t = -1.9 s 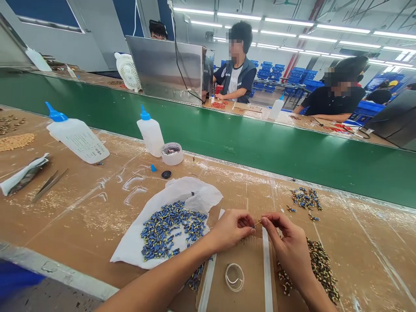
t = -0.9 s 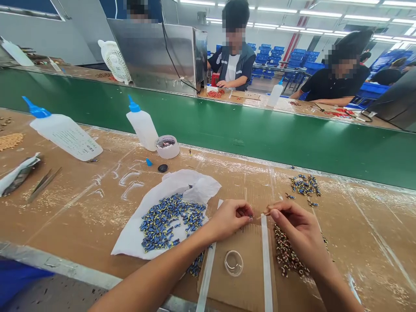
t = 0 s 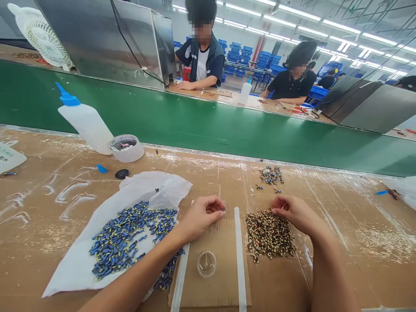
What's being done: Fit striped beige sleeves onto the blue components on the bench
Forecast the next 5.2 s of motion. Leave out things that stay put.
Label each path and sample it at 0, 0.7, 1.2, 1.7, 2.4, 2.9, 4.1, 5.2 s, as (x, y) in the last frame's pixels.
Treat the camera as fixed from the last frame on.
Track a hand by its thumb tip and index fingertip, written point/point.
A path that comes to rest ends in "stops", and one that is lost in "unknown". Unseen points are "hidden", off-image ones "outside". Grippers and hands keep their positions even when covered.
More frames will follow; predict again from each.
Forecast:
small blue component: (223, 212) (222, 211) (227, 207) (225, 212) (224, 219) (225, 211) (225, 223) hidden
striped beige sleeve: hidden hidden (231, 204) (229, 209) (227, 218) (227, 209) (228, 221) hidden
left hand: (227, 214)/(226, 214) (226, 214)/(226, 213) (225, 210)/(230, 209) (222, 210)/(224, 215) (220, 221)/(220, 225) (222, 211)/(223, 218) (216, 226)/(219, 232) (145, 214)/(145, 214)
right hand: (275, 210)/(276, 212) (263, 197)/(260, 201) (233, 208)/(232, 205) (231, 213)/(230, 213) (228, 219)/(231, 227) (229, 211)/(229, 211) (227, 223)/(232, 230) (284, 176)/(280, 180)

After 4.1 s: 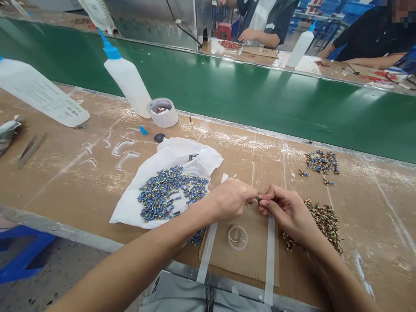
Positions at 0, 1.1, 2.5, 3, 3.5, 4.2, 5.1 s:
left hand: (244, 200)/(247, 207) (176, 175)/(176, 175) (248, 203)/(242, 199) (252, 203)/(249, 196) (250, 201)/(252, 198) (247, 190)/(251, 191) (249, 192)/(254, 191)
right hand: (260, 200)/(264, 208) (348, 161)/(335, 165) unknown

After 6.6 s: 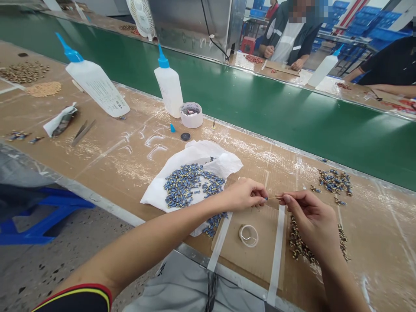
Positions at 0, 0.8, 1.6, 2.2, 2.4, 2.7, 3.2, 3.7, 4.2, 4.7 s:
thin wooden toothpick: (274, 198) (275, 201) (249, 228) stops
small blue component: (266, 198) (265, 198) (264, 196) (264, 195) (266, 191) (269, 186) (272, 194) (269, 194) (268, 198) (268, 200)
striped beige sleeve: hidden hidden hidden hidden (310, 189) (282, 194) (279, 192) (275, 194) (272, 197) (271, 198)
left hand: (265, 202)/(268, 202) (264, 202)/(269, 202) (264, 198)/(266, 200) (264, 196)/(266, 198) (268, 193)/(267, 196) (270, 190)/(272, 191) (272, 195)/(275, 197) (266, 191)/(264, 197) (258, 198)/(261, 201) (259, 198)/(262, 203)
right hand: (285, 198)/(282, 199) (288, 205)/(286, 205) (322, 200)/(318, 202) (313, 204)/(313, 210) (312, 196)/(307, 196) (286, 196)/(283, 194) (281, 195)/(280, 193) (275, 199)/(275, 200) (271, 200)/(274, 207) (271, 200)/(274, 207)

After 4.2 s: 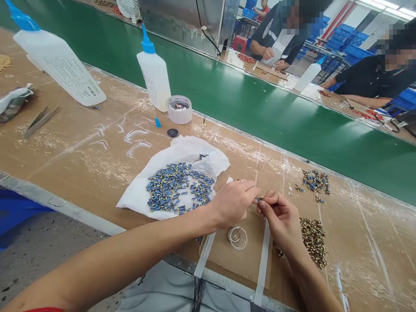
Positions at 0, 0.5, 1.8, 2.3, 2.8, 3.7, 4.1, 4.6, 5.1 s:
small blue component: (257, 199) (257, 201) (255, 192) (248, 192) (245, 192) (247, 197) (250, 195) (250, 200) (255, 195)
striped beige sleeve: (261, 198) (261, 200) (258, 192) (252, 192) (248, 191) (251, 196) (254, 195) (253, 200) (259, 194)
left hand: (248, 199)/(251, 203) (249, 200)/(251, 205) (252, 192)/(246, 201) (246, 193)/(241, 201) (242, 193)/(238, 200) (240, 200)/(238, 204) (246, 196)/(241, 202) (239, 203)/(239, 206) (264, 198)/(246, 214)
right hand: (260, 202)/(263, 209) (261, 202)/(264, 208) (263, 193)/(257, 198) (256, 193)/(253, 200) (254, 191)/(250, 198) (254, 197)/(250, 206) (260, 197)/(255, 200) (255, 201)/(253, 209) (264, 205)/(260, 190)

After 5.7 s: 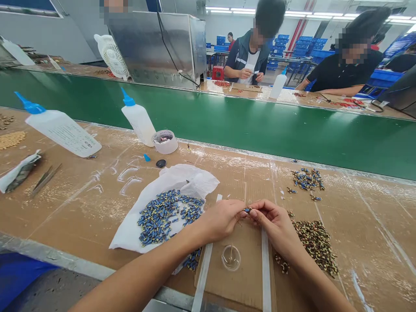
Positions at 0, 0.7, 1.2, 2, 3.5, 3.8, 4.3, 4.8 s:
thin wooden toothpick: (231, 254) (231, 254) (231, 254) (231, 254) (232, 254) (230, 257) (232, 251) (237, 242)
small blue component: (247, 210) (244, 214) (265, 196) hidden hidden hidden hidden hidden
striped beige sleeve: (250, 210) (247, 212) (267, 196) hidden hidden hidden hidden hidden
small blue component: hidden hidden hidden hidden (232, 213) (233, 212) (237, 213) (240, 219)
left hand: (245, 214)/(240, 222) (236, 217)/(237, 223) (227, 194)/(233, 188) (192, 202)/(189, 202) (236, 221)/(235, 209) (236, 217)/(234, 213) (241, 218)/(238, 215) (246, 222)/(242, 217)
right hand: (251, 209)/(249, 212) (246, 215)/(248, 223) (268, 198)/(268, 203) (305, 182)/(299, 187) (234, 253)/(232, 247) (232, 255)/(233, 259) (235, 248)/(235, 255) (243, 244)/(242, 252)

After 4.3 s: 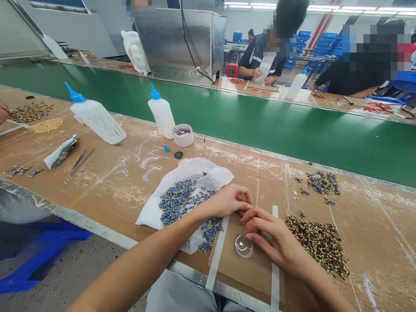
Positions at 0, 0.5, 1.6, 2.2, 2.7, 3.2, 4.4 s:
thin wooden toothpick: (246, 237) (251, 230) (262, 208) (262, 210) (262, 209) (261, 210) (244, 240)
small blue component: (250, 205) (253, 210) (256, 214) (255, 215) (256, 215) (256, 215) (253, 207)
left hand: (255, 210)/(251, 207) (260, 214)/(255, 209) (260, 221)/(258, 217) (261, 221)/(257, 217) (261, 222)/(257, 217) (262, 223)/(256, 218) (258, 210)/(254, 207)
right hand: (249, 234)/(248, 241) (257, 232)/(256, 239) (271, 207)/(271, 205) (270, 208)/(269, 207) (267, 209)/(268, 208) (268, 209)/(267, 210) (305, 200)/(300, 198)

